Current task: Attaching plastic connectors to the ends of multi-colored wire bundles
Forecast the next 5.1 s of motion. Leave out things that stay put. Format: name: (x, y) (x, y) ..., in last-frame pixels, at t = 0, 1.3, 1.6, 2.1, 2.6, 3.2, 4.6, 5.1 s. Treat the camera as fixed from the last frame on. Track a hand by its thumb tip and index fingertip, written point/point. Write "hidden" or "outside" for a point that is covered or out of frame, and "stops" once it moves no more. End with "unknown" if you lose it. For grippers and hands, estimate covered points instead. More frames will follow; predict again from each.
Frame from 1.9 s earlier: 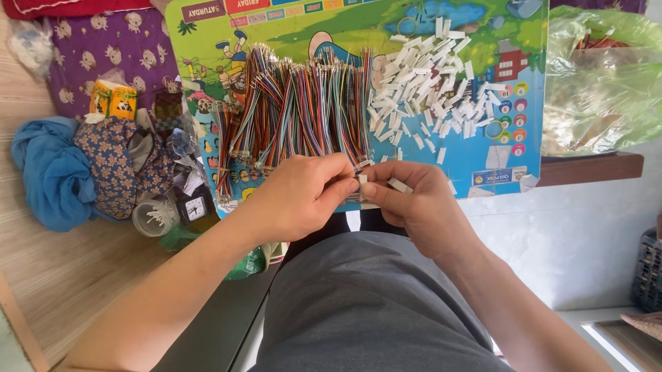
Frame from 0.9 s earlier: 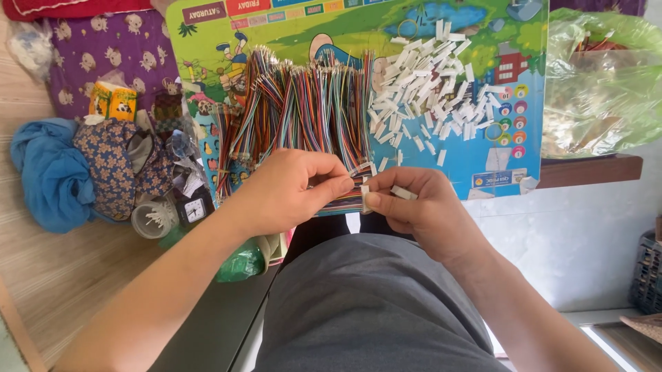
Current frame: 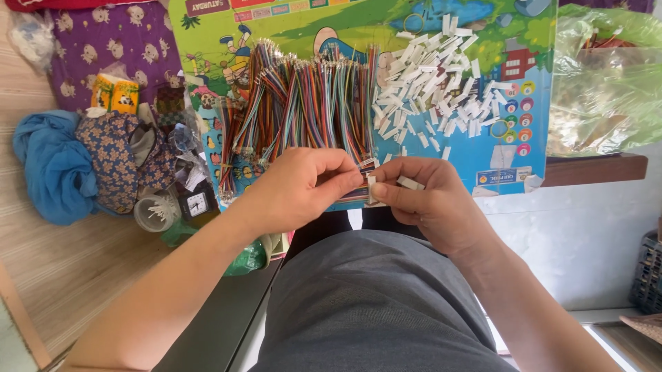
multi-colored wire bundle: (352, 190) (354, 191) (304, 192) hidden hidden hidden hidden hidden
multi-colored wire bundle: hidden hidden hidden (366, 110) (362, 110) (346, 128) (341, 210) (339, 216)
handful of white plastic connectors: (410, 184) (400, 191) (406, 189) (416, 186) (414, 209) hidden hidden hidden
left hand: (359, 175)/(354, 196) (360, 199)/(352, 210) (355, 193)/(357, 188) (355, 182)/(364, 182) (361, 154)/(387, 152) (362, 135)/(372, 140) (380, 183)/(386, 186) (385, 191)/(385, 192)
right hand: (373, 193)/(371, 188) (369, 198)/(368, 190) (353, 166)/(364, 156) (385, 155)/(395, 167) (375, 185)/(380, 195) (358, 197)/(358, 211) (372, 143)/(343, 149) (386, 142)/(382, 173)

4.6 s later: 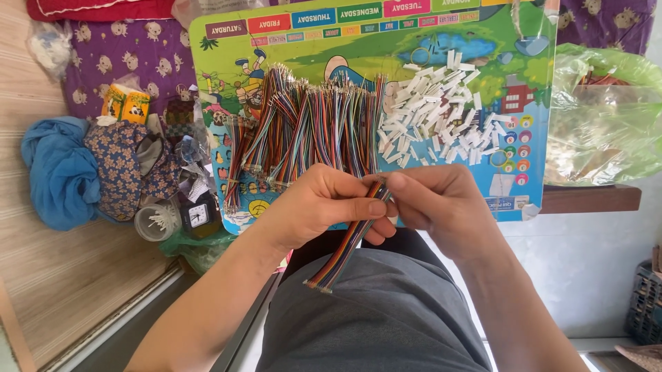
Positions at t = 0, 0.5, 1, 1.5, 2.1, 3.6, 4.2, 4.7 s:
multi-colored wire bundle: (350, 238) (346, 242) (329, 221) (330, 224) (332, 223) (319, 219) (354, 204) (351, 217)
handful of white plastic connectors: hidden hidden (408, 207) (408, 211) (419, 223) (416, 208) (418, 206) (409, 210)
left hand: (388, 214)/(393, 216) (391, 221)/(391, 221) (370, 188)/(371, 202) (373, 210)/(376, 214) (382, 219)/(382, 225) (366, 217)/(365, 224) (368, 211)/(370, 228) (359, 206)/(362, 222)
right hand: (382, 177)/(354, 180) (393, 173)/(389, 202) (407, 179)/(380, 163) (396, 189)/(367, 162) (383, 222)/(374, 200) (385, 214)/(383, 203) (384, 209)/(384, 201) (377, 215)/(376, 208)

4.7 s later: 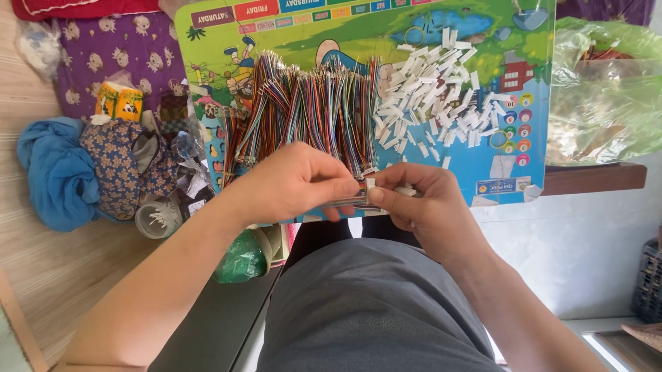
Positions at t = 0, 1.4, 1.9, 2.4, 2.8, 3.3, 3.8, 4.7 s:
multi-colored wire bundle: (346, 200) (340, 184) (359, 191) (314, 201) (314, 202) (318, 195) hidden hidden
multi-colored wire bundle: hidden hidden hidden hidden hidden hidden (368, 124) (363, 212)
handful of white plastic connectors: (407, 191) (408, 191) (412, 203) (406, 207) (402, 210) (411, 201) (418, 192) hidden
left hand: (353, 188)/(357, 205) (355, 186)/(353, 209) (358, 189)/(361, 188) (359, 199)/(357, 204) (356, 200)/(353, 207) (362, 207)/(361, 208) (366, 194)/(372, 188) (392, 171)/(395, 179)
right hand: (374, 198)/(372, 191) (368, 187)/(365, 183) (378, 190)/(371, 186) (370, 194)/(363, 187) (365, 197)/(360, 190) (385, 170)/(389, 183) (391, 166)/(391, 169) (416, 161)/(403, 187)

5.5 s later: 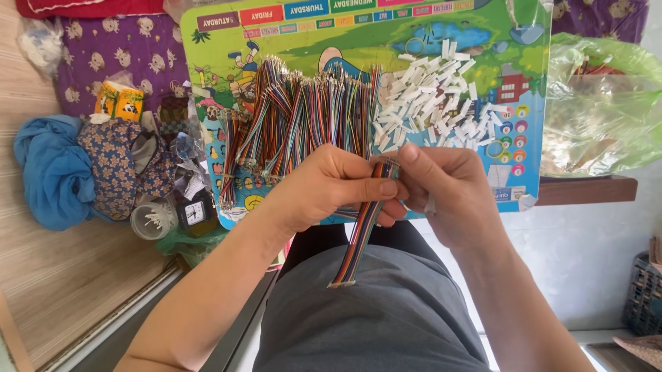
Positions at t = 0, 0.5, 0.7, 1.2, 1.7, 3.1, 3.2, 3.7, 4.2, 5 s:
multi-colored wire bundle: (364, 225) (358, 221) (351, 225) (343, 217) (345, 212) (331, 213) (329, 212) (339, 207) (367, 194) (369, 196)
white plastic connector: hidden hidden hidden hidden hidden (400, 194) (398, 191) (395, 191) (390, 193) (380, 194)
handful of white plastic connectors: (429, 205) (423, 204) (425, 207) (422, 208) (427, 217) (444, 226) (444, 226) (439, 225) (427, 207) (418, 199)
left hand: (398, 191)/(400, 198) (404, 170)/(408, 190) (401, 182)/(405, 196) (397, 180)/(402, 187) (392, 180)/(399, 181) (381, 212)/(383, 215) (378, 205)/(379, 212) (376, 201)/(379, 208) (371, 200)/(372, 211) (367, 195)/(367, 215)
right hand: (403, 146)/(413, 199) (397, 139)/(389, 161) (398, 152)/(394, 168) (399, 150)/(392, 158) (411, 157)/(407, 192) (404, 204)/(393, 182) (404, 201)/(393, 180) (400, 201)/(390, 175) (394, 201)/(388, 185) (377, 199)/(378, 188)

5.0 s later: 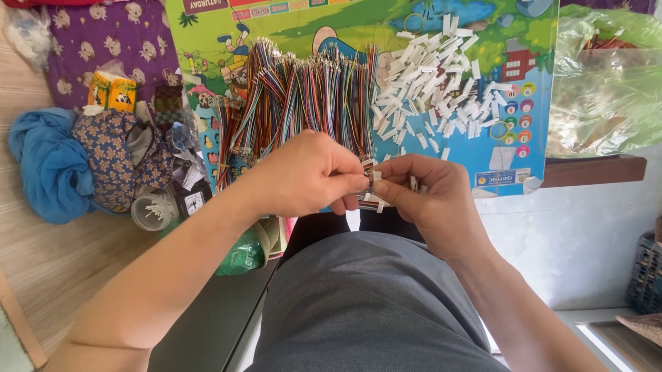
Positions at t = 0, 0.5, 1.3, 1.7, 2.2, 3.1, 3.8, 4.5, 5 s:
multi-colored wire bundle: (364, 183) (315, 199) (350, 179) (341, 177) (342, 205) hidden hidden hidden hidden
multi-colored wire bundle: hidden hidden hidden hidden hidden (324, 122) (350, 101) (353, 96) (317, 134)
white plastic connector: (376, 181) (381, 177) (375, 178) (375, 175) (371, 202) hidden hidden hidden hidden
left hand: (362, 182)/(363, 202) (358, 164)/(362, 179) (358, 173)/(356, 196) (355, 178)/(347, 197) (360, 209)/(353, 222) (331, 199)/(334, 196) (340, 155)/(353, 136) (364, 164)/(380, 164) (286, 66)/(310, 68)
right hand: (373, 186)/(374, 175) (379, 185)/(377, 174) (371, 182)/(371, 172) (371, 179)/(373, 170) (380, 197)/(374, 188) (341, 160)/(348, 164) (364, 160)/(362, 161) (353, 174)/(356, 201) (360, 205)/(371, 236)

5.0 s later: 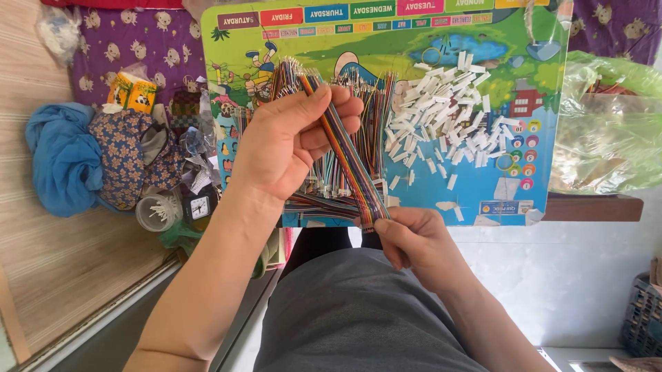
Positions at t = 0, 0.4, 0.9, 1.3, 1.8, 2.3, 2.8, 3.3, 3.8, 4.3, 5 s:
multi-colored wire bundle: (343, 153) (358, 226) (352, 233) (350, 238) (339, 236) (344, 221) (359, 176) (375, 194) (365, 216) (334, 230) (339, 222)
white plastic connector: hidden hidden hidden hidden hidden hidden (396, 180) (390, 190) (383, 200) (398, 204) (396, 206)
handful of white plastic connectors: hidden (447, 218) hidden hidden hidden hidden (419, 208) (424, 223) (428, 210) (445, 238) (446, 240)
left hand: (325, 90)/(344, 93) (396, 193)/(399, 198) (398, 203)/(402, 206) (398, 204)/(401, 209) (398, 198)/(398, 204) (391, 189)/(398, 198) (375, 181)/(382, 185) (380, 207)/(383, 215) (389, 225)/(389, 230) (382, 225)/(381, 232) (378, 218)/(376, 227)
right hand: (376, 223)/(384, 253) (417, 161)/(387, 183) (403, 160)/(379, 186) (389, 165)/(373, 189) (398, 158)/(388, 169) (401, 157)/(390, 177) (407, 179)/(392, 158) (391, 210)/(390, 200) (391, 211)/(383, 203) (408, 211)/(395, 200) (405, 213)/(393, 200)

